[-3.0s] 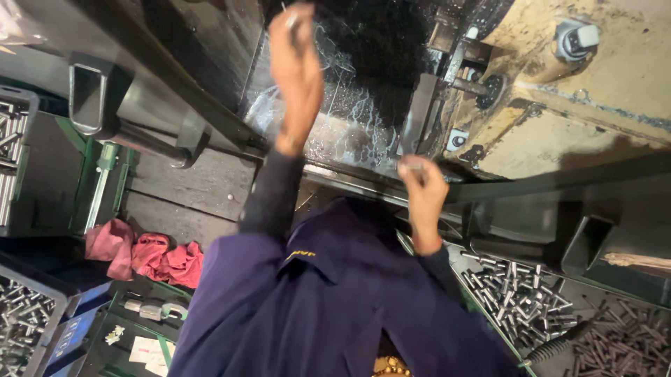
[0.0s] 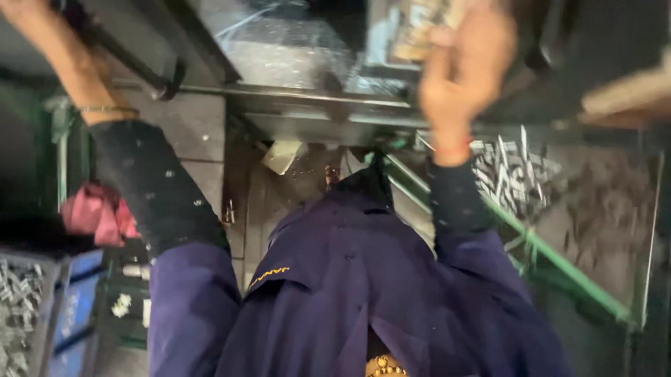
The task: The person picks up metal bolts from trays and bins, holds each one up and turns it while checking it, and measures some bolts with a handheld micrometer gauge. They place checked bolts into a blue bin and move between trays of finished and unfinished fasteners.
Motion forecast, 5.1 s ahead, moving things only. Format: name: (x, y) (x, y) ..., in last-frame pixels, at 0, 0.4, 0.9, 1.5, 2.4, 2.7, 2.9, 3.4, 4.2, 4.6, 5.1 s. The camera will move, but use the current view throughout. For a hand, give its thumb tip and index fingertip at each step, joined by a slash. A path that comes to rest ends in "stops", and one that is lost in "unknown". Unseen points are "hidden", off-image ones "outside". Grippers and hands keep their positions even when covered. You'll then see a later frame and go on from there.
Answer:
machined steel bolt with collar: hidden outside (258, 43) (348, 115) (351, 155) (358, 157) (357, 161) (360, 167) (256, 217) (193, 262) (189, 291)
dark sliding machine door with bar handle: (115, 42) (216, 34) (313, 59) (337, 75) (337, 75) (337, 75) (337, 75) (337, 75) (337, 75) hidden hidden
dark sliding machine door with bar handle: (571, 42) (517, 104) (517, 104) (517, 104) (517, 104) (517, 104) (517, 104) (517, 104) (517, 104) hidden hidden
air blow gun with long nozzle and hose: hidden hidden hidden (559, 216) (435, 229) (439, 231) (447, 232) (551, 204) hidden hidden hidden
green and grey digital micrometer: (134, 272) (134, 272) (134, 272) (134, 272) (134, 272) (134, 272) (134, 272) (134, 272) (134, 272) (134, 272) (164, 247)
left hand: outside outside outside (326, 101)/(343, 104) (343, 139)/(350, 146) (353, 146)/(359, 153) (357, 147)/(363, 153) (340, 158)/(358, 155) (264, 221)/(256, 214) (202, 262)/(195, 260) (197, 283)/(190, 288)

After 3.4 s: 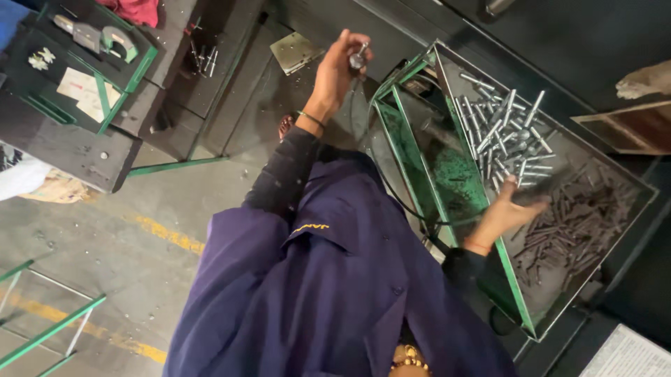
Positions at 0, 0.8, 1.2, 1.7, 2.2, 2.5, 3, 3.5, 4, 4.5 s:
machined steel bolt with collar: (359, 58) (232, 67) (147, 77) (132, 106) (125, 83) (128, 77) (116, 74) (83, 57) (19, 38) (51, 52)
green and grey digital micrometer: (94, 38) (94, 38) (94, 38) (121, 33) (96, 13) (118, 6) outside outside outside outside
left hand: (342, 33)/(363, 43) (238, 74)/(233, 65) (155, 80)/(150, 79) (142, 101)/(134, 105) (139, 82)/(124, 82) (140, 80)/(127, 77) (128, 77)/(114, 72) (99, 63)/(71, 47) (37, 59)/(0, 33) (65, 68)/(26, 44)
right hand: (512, 175)/(545, 186) (486, 76)/(528, 85) (175, 32)/(167, 15) (151, 40)/(146, 13) (144, 20)/(147, 5) outside outside outside outside outside

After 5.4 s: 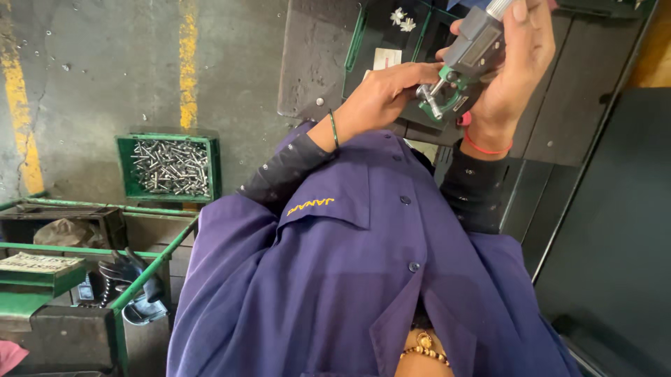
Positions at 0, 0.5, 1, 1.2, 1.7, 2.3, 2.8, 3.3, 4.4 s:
machined steel bolt with collar: (429, 101) (428, 97) (431, 91) (430, 92) (426, 93) (428, 93) (427, 86) (423, 87) (418, 85)
green and grey digital micrometer: (472, 50) (472, 45) (479, 35) (478, 35) (477, 37) (477, 38) (478, 42) (475, 43) (464, 43)
left hand: (403, 93)/(437, 77) (403, 90)/(435, 74) (405, 84)/(438, 67) (406, 85)/(437, 69) (398, 87)/(433, 72) (402, 87)/(434, 71) (403, 81)/(441, 65) (405, 80)/(437, 65) (400, 79)/(431, 65)
right hand: (524, 3)/(499, 4) outside/(506, 0) outside outside outside outside (539, 2)/outside (525, 1)/outside outside

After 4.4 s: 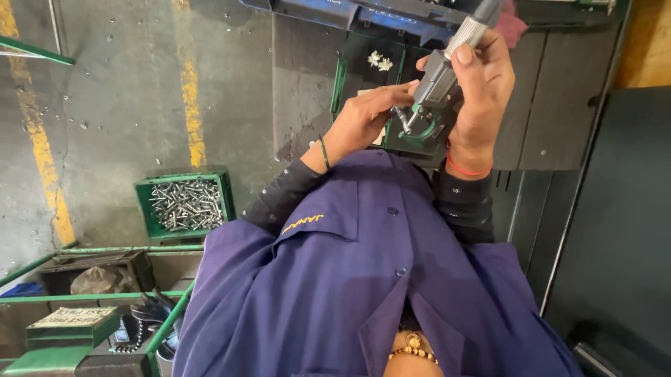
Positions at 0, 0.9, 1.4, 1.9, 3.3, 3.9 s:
machined steel bolt with collar: (403, 118) outside hidden hidden hidden hidden
green and grey digital micrometer: (436, 84) (424, 100) (414, 78) hidden hidden hidden
dark unfinished metal pin: hidden hidden hidden (253, 251) outside outside
left hand: (385, 114)/(412, 100) outside (295, 143)/(288, 133) (315, 327)/(309, 326) outside outside
right hand: (466, 43)/(458, 38) (437, 76)/(433, 74) (407, 89)/(408, 67) (260, 257)/(245, 260) outside outside

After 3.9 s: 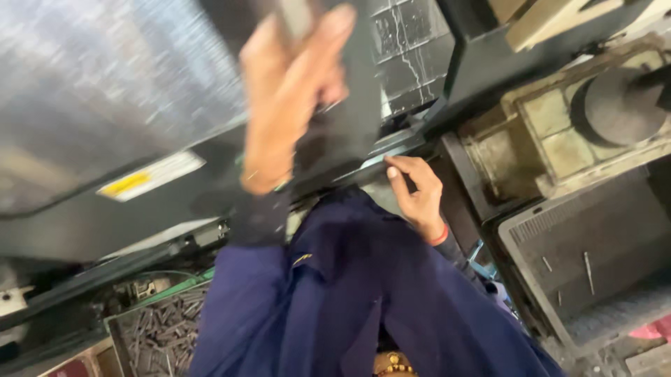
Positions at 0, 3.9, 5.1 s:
sliding machine door with window and caution label: (147, 152) (126, 159) (225, 118)
dark unfinished metal pin: (405, 177) hidden (424, 163)
left hand: (333, 32)/(324, 57) (54, 195)/(59, 200) (466, 10)/(439, 19)
right hand: (393, 168)/(391, 158) (601, 42)/(616, 13) (413, 162)/(409, 157)

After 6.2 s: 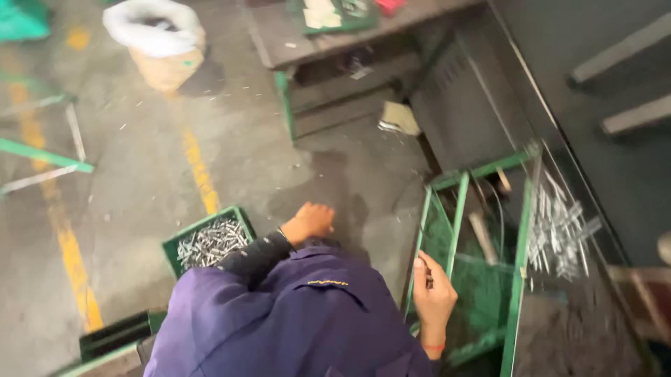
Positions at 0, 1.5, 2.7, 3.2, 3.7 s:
dark unfinished metal pin: (428, 278) hidden hidden hidden outside
left hand: (330, 231)/(328, 216) (268, 113)/(254, 113) (275, 101)/(266, 104) (265, 97)/(252, 92) (288, 104)/(280, 105)
right hand: (420, 259)/(424, 250) outside outside outside (305, 19)/(295, 6)

